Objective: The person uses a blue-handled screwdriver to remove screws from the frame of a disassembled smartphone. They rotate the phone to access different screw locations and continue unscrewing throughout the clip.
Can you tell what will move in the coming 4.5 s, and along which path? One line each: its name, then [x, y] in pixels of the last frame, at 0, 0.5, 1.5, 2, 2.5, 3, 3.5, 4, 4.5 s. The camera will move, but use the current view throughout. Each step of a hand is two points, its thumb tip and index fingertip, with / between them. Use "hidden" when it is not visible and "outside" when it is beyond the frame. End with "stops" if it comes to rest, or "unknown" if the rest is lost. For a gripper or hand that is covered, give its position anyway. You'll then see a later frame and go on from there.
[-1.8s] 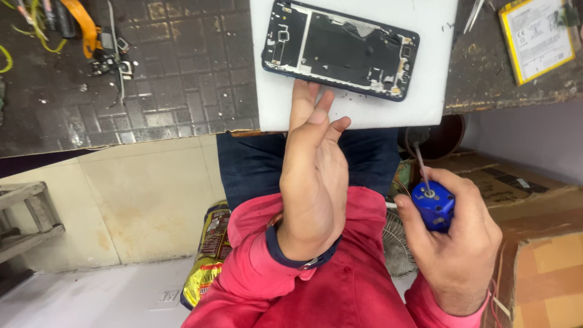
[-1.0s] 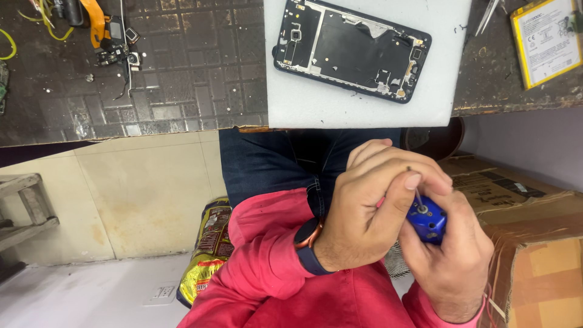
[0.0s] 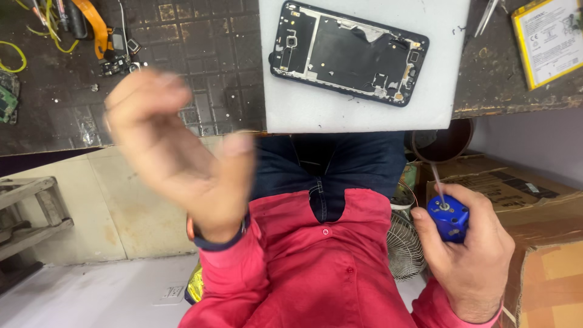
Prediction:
black smartphone frame: [350, 54] [356, 54] [356, 39] [379, 81] [345, 97] [361, 112] [375, 143] [370, 147] [358, 144]
blue electric screwdriver: [449, 217] [461, 213] [477, 219] [443, 237] [417, 241] [408, 242] [397, 240] [386, 239] [385, 235]
left hand: [249, 127]/[184, 99] [329, 97]/[363, 7] outside [347, 68]/[413, 29] [244, 124]/[363, 43] [253, 144]/[352, 89] [255, 169]/[324, 138] [269, 182]/[322, 147] [275, 175]/[317, 140]
right hand: [415, 206]/[447, 189] [428, 203]/[461, 186] [445, 206]/[480, 196] [414, 228]/[449, 199] [389, 235]/[422, 203] [381, 238]/[412, 203] [372, 237]/[402, 202] [364, 238]/[391, 203] [364, 235]/[387, 199]

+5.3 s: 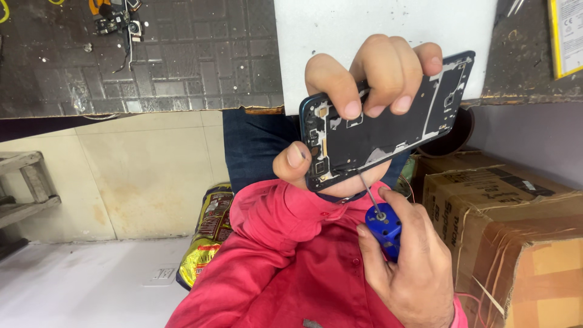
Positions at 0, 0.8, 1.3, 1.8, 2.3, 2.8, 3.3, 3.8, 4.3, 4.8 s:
black smartphone frame: [386, 123] [399, 130] [400, 126] [399, 116] [408, 116] [406, 111] [404, 108] [403, 107] stops
blue electric screwdriver: [384, 227] [387, 226] [396, 216] [394, 216] [392, 213] [395, 211] stops
left hand: [293, 159]/[347, 118] [298, 154]/[361, 121] [275, 161]/[390, 91] [271, 167]/[399, 64] [292, 110]/[428, 80] [310, 97]/[428, 85] [321, 93]/[429, 86] [321, 93]/[428, 86] [322, 96]/[423, 86] [325, 96]/[423, 86]
right hand: [363, 225]/[387, 191] [365, 226]/[391, 187] [375, 215]/[403, 176] [369, 214]/[403, 176] [365, 212]/[393, 181] [368, 211]/[395, 181] stops

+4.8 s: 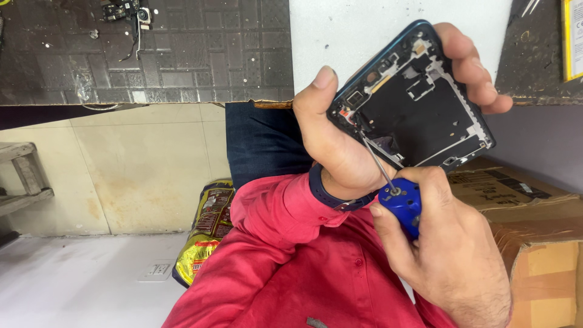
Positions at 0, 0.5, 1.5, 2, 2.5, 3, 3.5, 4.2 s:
left hand: [336, 91]/[438, 83] [334, 91]/[433, 80] [334, 92]/[437, 77] [332, 98]/[422, 77] stops

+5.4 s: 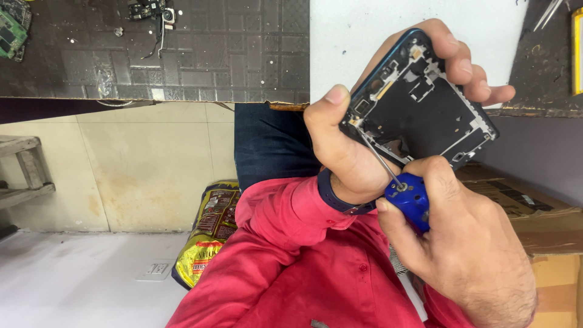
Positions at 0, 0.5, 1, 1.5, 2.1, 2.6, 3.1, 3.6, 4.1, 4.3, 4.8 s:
left hand: [352, 92]/[437, 84] [353, 93]/[436, 85] [351, 97]/[431, 87] [349, 96]/[428, 83] [342, 102]/[429, 88] [341, 102]/[428, 91] [343, 100]/[430, 89] [342, 104]/[426, 93] [343, 101]/[429, 86] [343, 101]/[431, 86] [341, 99]/[426, 88]

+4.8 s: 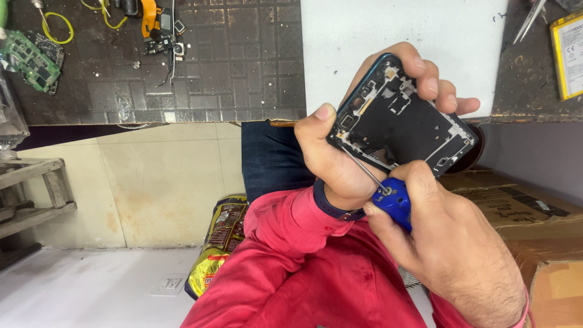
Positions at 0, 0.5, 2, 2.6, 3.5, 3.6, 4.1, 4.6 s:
black smartphone frame: [401, 122] [401, 122] [401, 123] [395, 119] [415, 160] [418, 163] [480, 159] [484, 165]
blue electric screwdriver: [393, 201] [394, 200] [391, 198] [387, 196] [502, 198] [498, 201] [568, 211] [576, 221]
left hand: [328, 114]/[403, 102] [324, 115]/[403, 102] [326, 118]/[401, 103] [321, 114]/[394, 99] [367, 90]/[466, 142] [374, 87]/[475, 139] [450, 121]/[446, 93] [445, 99]/[447, 89]
right hand: [370, 209]/[398, 183] [371, 209]/[399, 180] [360, 206]/[391, 177] [359, 204]/[386, 176] [446, 204]/[491, 170] [442, 207]/[486, 174] [491, 204]/[544, 185] [501, 209]/[554, 189]

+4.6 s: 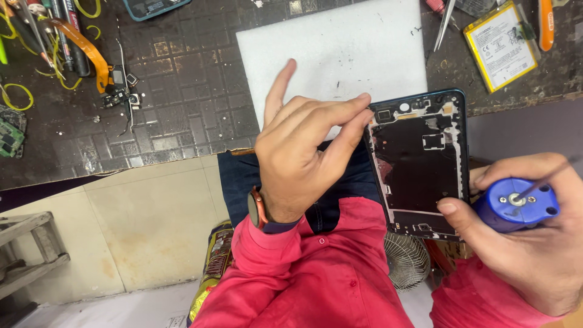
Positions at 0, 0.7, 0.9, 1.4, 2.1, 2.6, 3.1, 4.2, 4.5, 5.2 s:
black smartphone frame: [419, 166] [431, 164] [431, 163] [423, 163] [422, 184] [413, 191] [364, 161] [343, 144] stops
blue electric screwdriver: [514, 205] [526, 201] [526, 199] [515, 197] [507, 205] [501, 206] [525, 191] [358, 217] stops
left hand: [367, 112]/[364, 104] [279, 63]/[274, 63] [213, 52]/[208, 44] [226, 57]/[187, 32] [370, 131]/[374, 116] [344, 133]/[413, 115] [275, 107]/[367, 100] [275, 131]/[340, 103] stops
right hand: [450, 203]/[490, 177] [458, 198]/[496, 189] [457, 198]/[494, 185] [453, 198]/[492, 174] [454, 204]/[479, 186] [450, 211]/[474, 193] [466, 179]/[511, 167] [342, 233]/[354, 177] [343, 235]/[352, 178] [342, 230]/[352, 174]

